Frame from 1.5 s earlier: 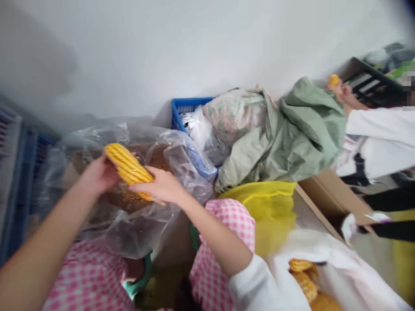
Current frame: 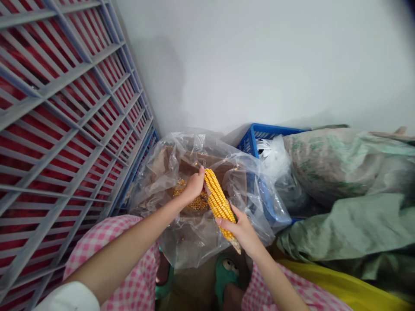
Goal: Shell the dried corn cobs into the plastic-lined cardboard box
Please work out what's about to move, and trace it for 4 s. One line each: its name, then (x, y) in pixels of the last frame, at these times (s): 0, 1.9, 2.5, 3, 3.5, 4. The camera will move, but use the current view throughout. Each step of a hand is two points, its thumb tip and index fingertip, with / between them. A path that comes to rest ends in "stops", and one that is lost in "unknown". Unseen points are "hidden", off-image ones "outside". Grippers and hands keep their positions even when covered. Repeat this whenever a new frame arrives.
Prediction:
dried yellow corn cob: (220, 207) (204, 201) (208, 203) (214, 212) (221, 222) (219, 216)
green-handled screwdriver: hidden hidden (227, 193) (264, 177) (281, 178) (248, 177)
left hand: (205, 168)/(208, 181) (191, 168)/(204, 178) (211, 181)/(214, 188) unknown
right hand: (218, 220)/(217, 203) (202, 224)/(210, 199) (228, 195)/(225, 190) (273, 167)/(248, 182) (284, 164)/(273, 182) (257, 165)/(256, 184)

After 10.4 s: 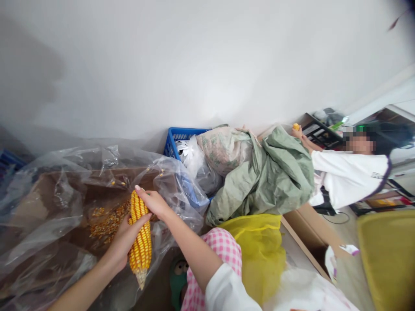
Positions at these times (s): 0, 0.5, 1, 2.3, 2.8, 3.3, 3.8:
dried yellow corn cob: (140, 236) (138, 235) (138, 236) (141, 230) (139, 231) (133, 220) (125, 208)
green-handled screwdriver: hidden hidden hidden (181, 177) (169, 185) (158, 191) (130, 162)
right hand: (137, 189)/(134, 203) (140, 188)/(134, 202) (144, 188)/(139, 205) (195, 158)/(188, 180) (162, 167)/(164, 189) (165, 172)/(156, 186) (130, 215)/(123, 210)

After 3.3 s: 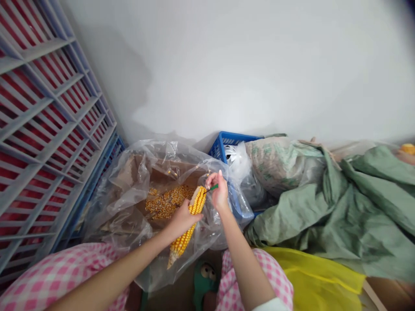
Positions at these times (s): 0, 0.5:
dried yellow corn cob: (187, 207) (185, 195)
green-handled screwdriver: (213, 188) (193, 156)
right hand: (222, 172)/(211, 183) (189, 202)/(181, 195)

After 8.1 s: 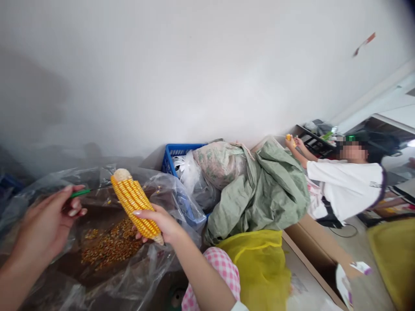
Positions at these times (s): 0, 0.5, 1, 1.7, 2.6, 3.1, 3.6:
dried yellow corn cob: (137, 206) (122, 233) (120, 227) (121, 241) (121, 235) (120, 240) (122, 234)
green-handled screwdriver: (82, 193) (78, 207) hidden hidden hidden hidden hidden
left hand: (80, 187)/(86, 189) (134, 214)/(131, 205) (125, 228)/(130, 206) (136, 229)/(129, 218) (138, 220)/(131, 207) (139, 219)/(131, 208) (139, 215)/(130, 205)
right hand: (138, 216)/(134, 211) (129, 231)/(130, 242) (145, 217)/(144, 228) (152, 203)/(150, 221) (206, 290)/(199, 283) unknown

